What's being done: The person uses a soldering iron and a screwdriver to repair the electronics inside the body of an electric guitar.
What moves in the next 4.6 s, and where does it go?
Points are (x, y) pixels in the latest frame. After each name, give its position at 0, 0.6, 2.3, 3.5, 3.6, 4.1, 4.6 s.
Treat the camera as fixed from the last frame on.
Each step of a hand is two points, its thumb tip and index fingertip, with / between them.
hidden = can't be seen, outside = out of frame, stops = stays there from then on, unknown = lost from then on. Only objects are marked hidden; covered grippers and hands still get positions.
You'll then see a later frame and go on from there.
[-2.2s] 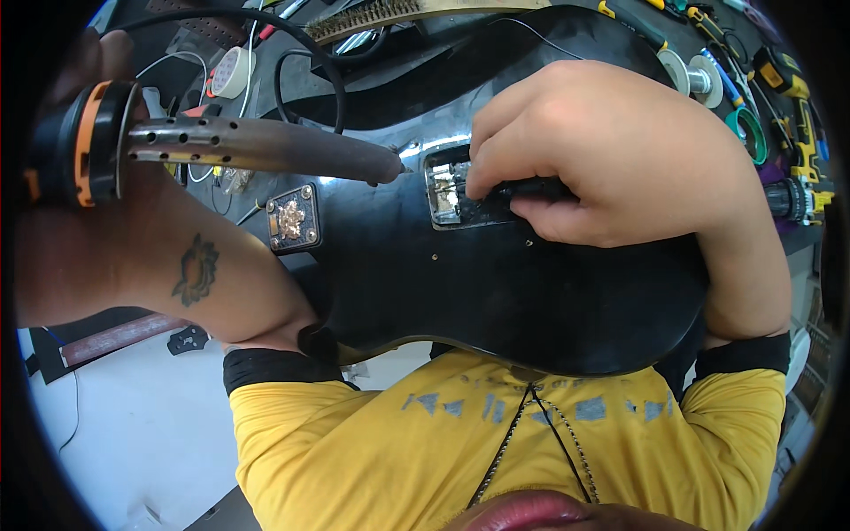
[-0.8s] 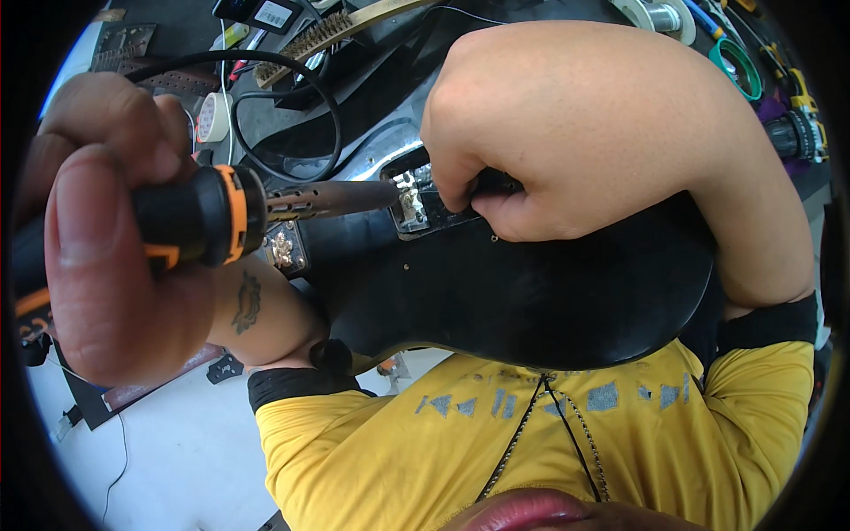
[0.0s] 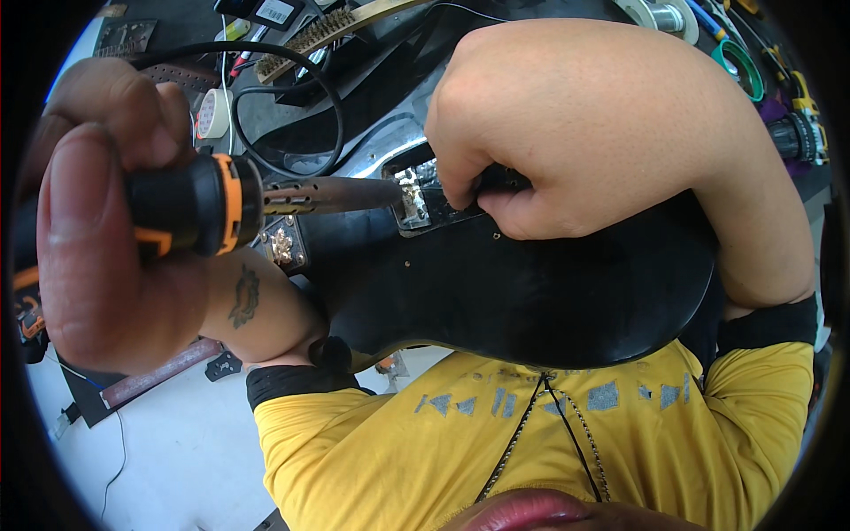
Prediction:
orange and black soldering iron: (252, 200) (242, 198) (253, 196) (249, 196) (250, 194) (219, 204) (242, 195)
left hand: (79, 188)/(101, 164) (73, 205)/(98, 166) (73, 171)/(110, 153) (75, 189)/(110, 167) (76, 192)/(110, 168) (52, 203)/(77, 160) (77, 172)/(106, 133)
right hand: (507, 189)/(550, 191) (501, 192)/(542, 198) (530, 198)/(548, 186) (514, 205)/(533, 200) (526, 205)/(539, 197) (524, 205)/(540, 188) (511, 202)/(522, 188)

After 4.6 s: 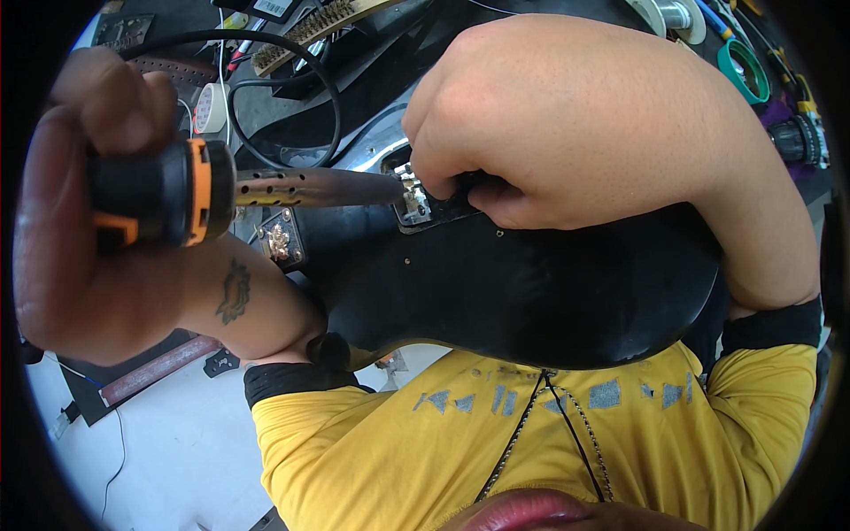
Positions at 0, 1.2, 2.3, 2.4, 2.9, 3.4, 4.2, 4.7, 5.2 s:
orange and black soldering iron: (231, 189) (240, 175) (191, 203) (210, 201) (202, 199) (117, 214) (126, 166) (131, 145) (132, 140)
yellow and black screwdriver: hidden hidden hidden hidden hidden outside outside outside (437, 3)
left hand: (57, 172)/(87, 127) (53, 152)/(101, 119) unknown
right hand: (525, 201)/(536, 185) (528, 198)/(537, 188) (480, 174)/(463, 158) (479, 173)/(466, 158) (493, 162)/(489, 150) (483, 140)/(488, 115) unknown

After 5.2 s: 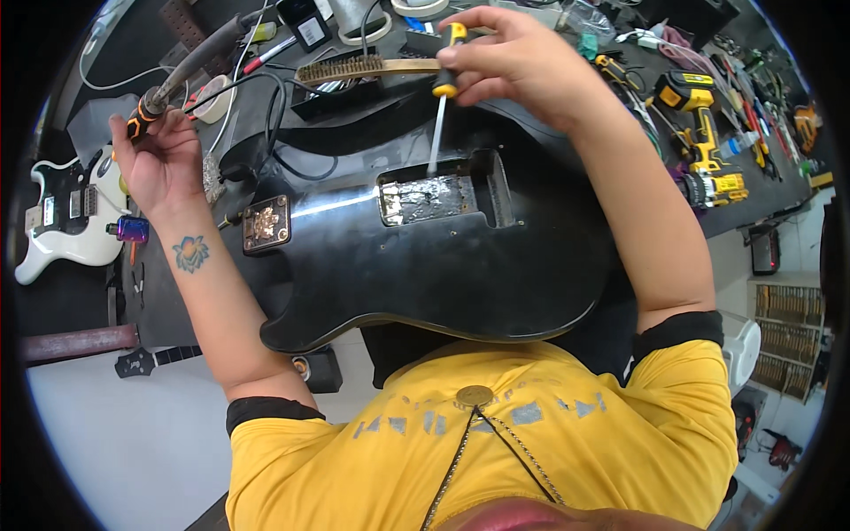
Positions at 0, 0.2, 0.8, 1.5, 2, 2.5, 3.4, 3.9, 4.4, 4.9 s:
orange and black soldering iron: (173, 82) (181, 80) (191, 84) (197, 85) (213, 88) (211, 88) (210, 88) (209, 89) (213, 105) (229, 123)
yellow and black screwdriver: (445, 88) (435, 98) (427, 122) (424, 128) (430, 120) stops
left hand: (117, 123)/(139, 111) (123, 116)/(144, 111) (129, 106)/(151, 108) (133, 105)/(156, 106) (136, 101)/(169, 93) (136, 102)/(165, 98) (134, 104)/(165, 98) (136, 102)/(165, 98) (135, 104)/(167, 97) (138, 107)/(175, 89)
right hand: (452, 49)/(450, 28) (432, 67)/(436, 47) (425, 83)/(433, 64) (418, 96)/(430, 69) (429, 82)/(440, 60) (436, 76)/(450, 62) (429, 79)/(443, 56) (430, 80)/(445, 58) stops

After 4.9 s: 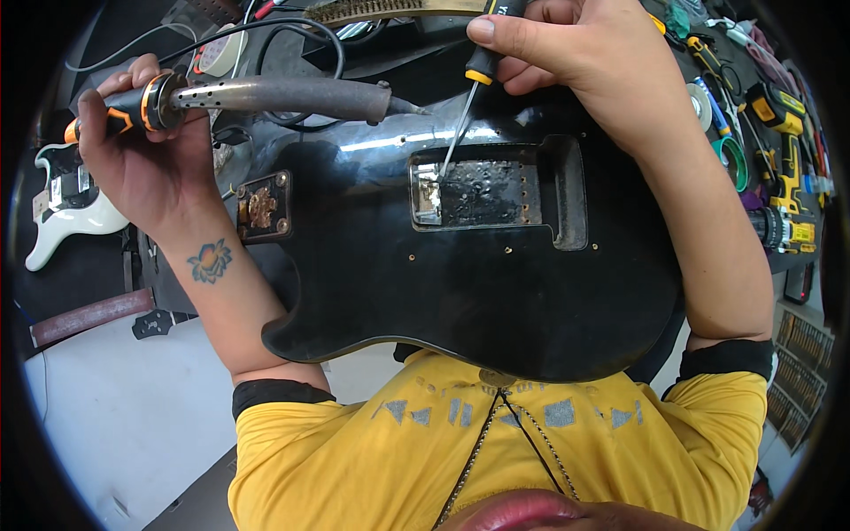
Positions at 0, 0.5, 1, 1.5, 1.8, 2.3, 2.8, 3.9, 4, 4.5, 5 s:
orange and black soldering iron: (197, 97) (203, 127) (197, 104) (277, 97) (280, 96) (279, 95) (272, 99) (274, 101) (279, 96) (271, 104) (286, 85)
yellow and black screwdriver: (479, 74) (478, 80) (480, 78) (484, 80) (504, 85) (499, 80) (497, 92) (496, 95) (510, 95) (483, 97) (497, 91)
right hand: (477, 19)/outside (475, 29)/(498, 5) (486, 30)/(500, 7) (506, 45)/(515, 28) (541, 48)/(528, 23) (524, 30)/(525, 18) (514, 59)/(518, 22) (541, 53)/(542, 12) (560, 62)/(535, 19) (513, 55)/(527, 7) (529, 45)/(533, 59)

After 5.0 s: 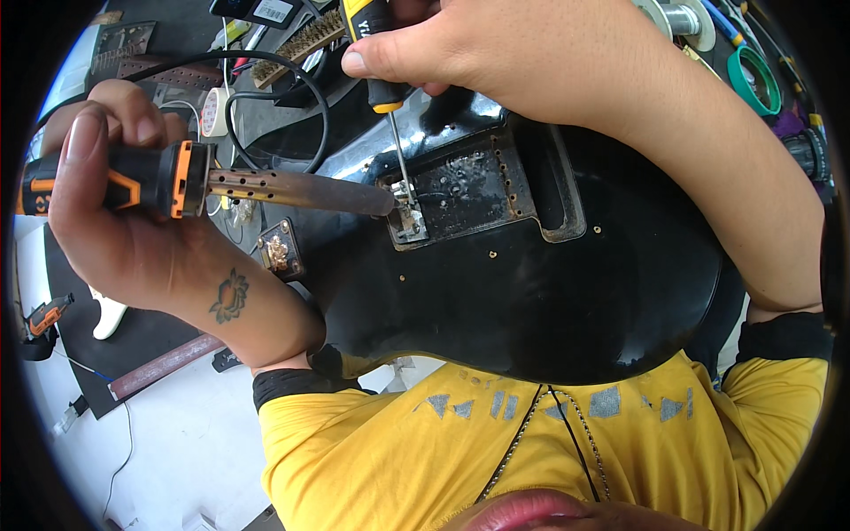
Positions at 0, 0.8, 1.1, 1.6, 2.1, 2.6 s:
orange and black soldering iron: (220, 183) (220, 196) (211, 196) (196, 218) (182, 228) (161, 241)
yellow and black screwdriver: (385, 100) (372, 114) (377, 113) (386, 102) (379, 116) (378, 133)
left hand: (80, 149)/(101, 125) (83, 165)/(106, 146) (79, 170)/(99, 150) (62, 223)/(83, 188) (49, 256)/(70, 205) (48, 273)/(64, 233)
right hand: (379, 45)/(417, 45) (355, 69)/(401, 60) (358, 67)/(407, 56) (370, 67)/(417, 64) (378, 82)/(401, 66) (370, 121)/(283, 29)

